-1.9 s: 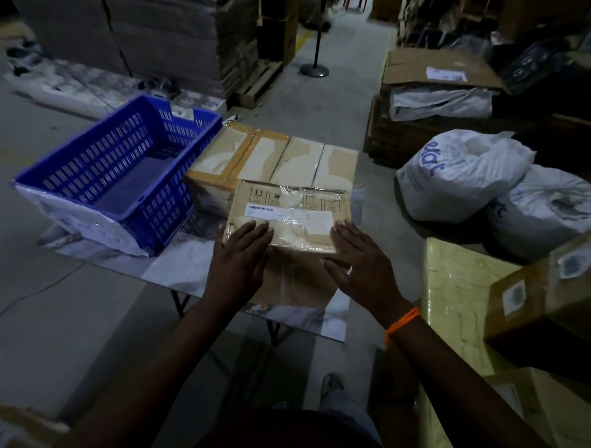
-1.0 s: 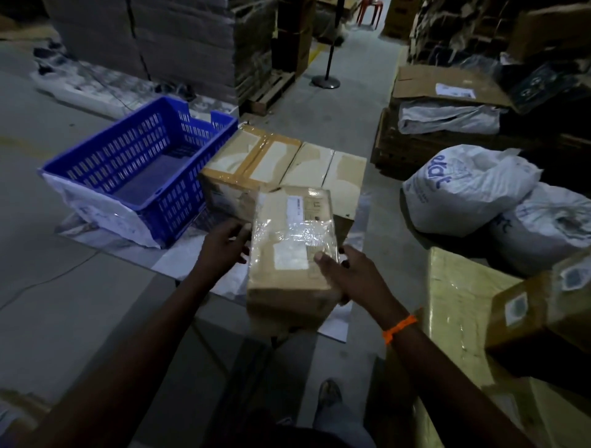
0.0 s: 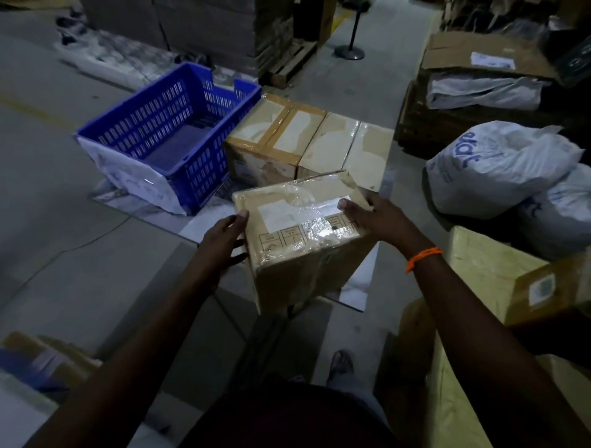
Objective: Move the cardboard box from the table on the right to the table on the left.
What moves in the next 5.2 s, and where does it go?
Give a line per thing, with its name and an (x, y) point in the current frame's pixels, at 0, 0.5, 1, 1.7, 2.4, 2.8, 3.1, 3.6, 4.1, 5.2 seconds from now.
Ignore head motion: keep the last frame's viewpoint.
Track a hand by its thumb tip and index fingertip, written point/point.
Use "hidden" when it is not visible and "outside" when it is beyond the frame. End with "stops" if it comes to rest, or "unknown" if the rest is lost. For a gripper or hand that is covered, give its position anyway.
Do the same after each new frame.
taped cardboard box with torn white label: (305, 238) (301, 237) (264, 169) (281, 122) (284, 100) (284, 102) (285, 102) (285, 102) (272, 102) (272, 102)
PICO cardboard box with barcode label: (567, 383) (567, 383) (567, 383) (567, 383) (567, 383) (567, 383) (567, 383) (567, 383) (567, 383) outside
left hand: (245, 210)/(249, 215) (257, 234)/(240, 212) (196, 200)/(169, 134) (230, 97)/(223, 113) (232, 72)/(229, 78) (225, 82)/(222, 83) (224, 83)/(220, 84) (224, 86)/(219, 84) (302, 181)/(306, 177) (584, 402)/(570, 371)
right hand: (339, 198)/(348, 209) (343, 208)/(338, 212) (317, 186)/(331, 158) (317, 170)/(340, 132) (298, 144)/(316, 119) (295, 148)/(312, 131) (296, 152)/(316, 129) (291, 152)/(306, 136) (314, 193)/(318, 190) outside

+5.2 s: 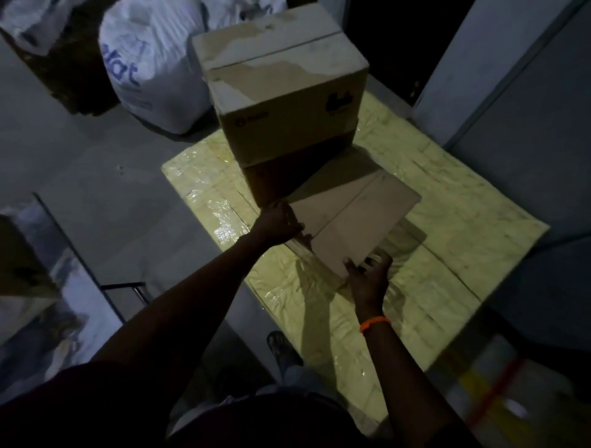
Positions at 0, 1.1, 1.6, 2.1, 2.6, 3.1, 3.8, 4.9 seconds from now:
PICO cardboard box with barcode label: (349, 212) (184, 341) (127, 378) (46, 437) (44, 413) (51, 415) outside (10, 439)
left hand: (302, 226)/(286, 209) outside outside outside outside outside outside outside
right hand: (343, 261)/(373, 254) (203, 387)/(226, 355) (123, 434)/(142, 392) outside/(82, 426) (76, 409)/(61, 383) outside outside (50, 429)/(15, 395)

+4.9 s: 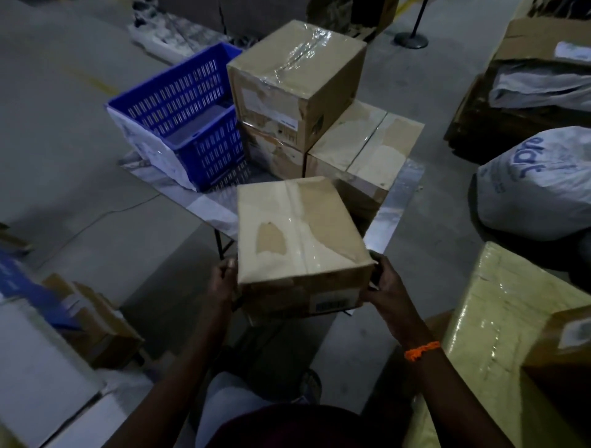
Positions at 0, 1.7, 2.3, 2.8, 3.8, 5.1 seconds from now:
PICO cardboard box with barcode label: (302, 248) (335, 233) (337, 245) (339, 247) (287, 229) (324, 236)
left hand: (240, 256)/(244, 260) (265, 247)/(274, 244) (259, 225)/(271, 229) (287, 203)/(284, 195) (312, 196)/(281, 170) (245, 233)/(250, 211)
right hand: (347, 290)/(359, 255) (393, 268)/(388, 263) (404, 276)/(390, 272) (426, 227)/(401, 226) (331, 229)/(340, 210) (389, 238)/(401, 220)

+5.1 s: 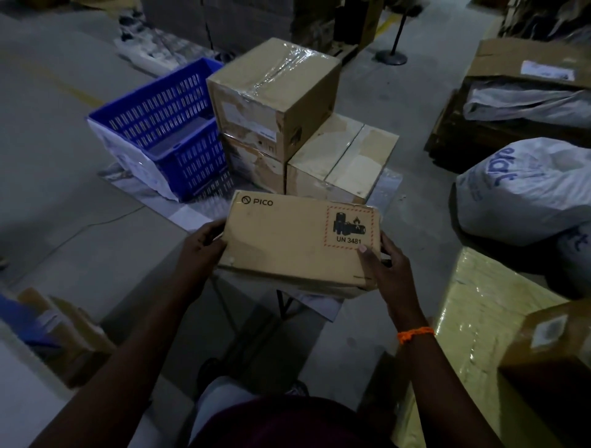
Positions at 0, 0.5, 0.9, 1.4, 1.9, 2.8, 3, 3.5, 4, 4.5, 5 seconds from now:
PICO cardboard box with barcode label: (300, 242) (301, 249) (299, 271) (301, 270) (314, 247) (320, 239) (319, 238) (318, 240) (319, 242) (318, 250) (307, 272)
left hand: (222, 241)/(227, 220) (219, 273)/(222, 243) (226, 274)/(237, 280) (257, 259)/(237, 235) (237, 252)/(244, 244) (306, 232)/(305, 210) (306, 236)/(304, 212) (284, 241)/(275, 209) (287, 237)/(275, 211) (267, 242)/(254, 215) (239, 257)/(243, 267)
right hand: (361, 243)/(374, 226) (366, 272)/(377, 247) (388, 304)/(373, 301) (351, 257)/(357, 245) (383, 256)/(385, 250) (320, 235)/(325, 212) (317, 237)/(323, 216) (346, 242)/(367, 220) (349, 240)/(376, 218) (363, 269)/(392, 240) (376, 285)/(380, 292)

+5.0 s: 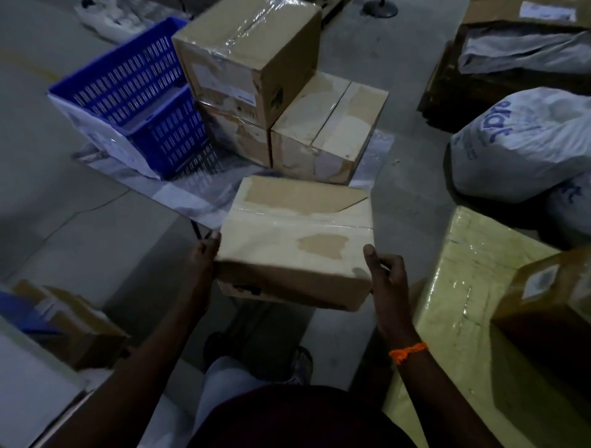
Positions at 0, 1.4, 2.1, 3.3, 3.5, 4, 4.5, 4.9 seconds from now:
PICO cardboard box with barcode label: (295, 240) (302, 230) (302, 232) (309, 206) (308, 218) stops
left hand: (222, 231)/(229, 240) (292, 225)/(279, 197) (287, 279)/(274, 249) (208, 205)/(226, 213) (218, 207)/(232, 215) (305, 213)/(301, 187) (299, 223)/(292, 192) (281, 235)/(268, 202)
right hand: (366, 249)/(371, 255) (313, 221)/(331, 196) (322, 280)/(342, 248) (399, 199)/(381, 203) (377, 220)/(379, 235) (310, 215)/(318, 193) (314, 222)/(326, 195) (339, 226)/(360, 200)

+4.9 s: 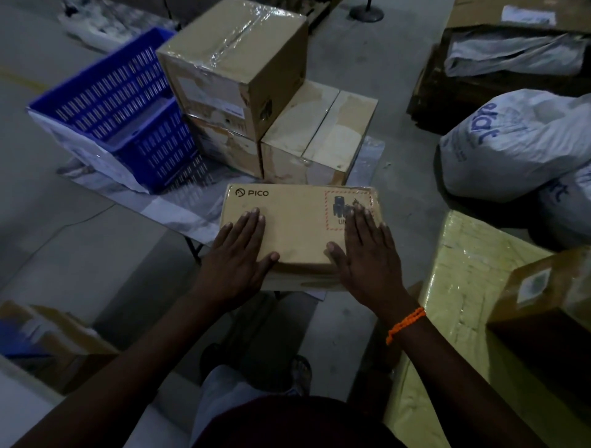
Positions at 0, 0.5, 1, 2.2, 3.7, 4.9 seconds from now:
PICO cardboard box with barcode label: (301, 236) (301, 234) (279, 243) (292, 242) (292, 242) (269, 234)
left hand: (274, 254)/(260, 219) (271, 232)/(251, 201) (198, 206)/(194, 205) (286, 231)/(271, 203) (311, 268)/(295, 255) (211, 183)/(215, 188)
right hand: (333, 242)/(353, 213) (353, 223)/(378, 199) (354, 221)/(358, 216) (300, 228)/(320, 200) (332, 295)/(338, 273) (338, 208)/(344, 189)

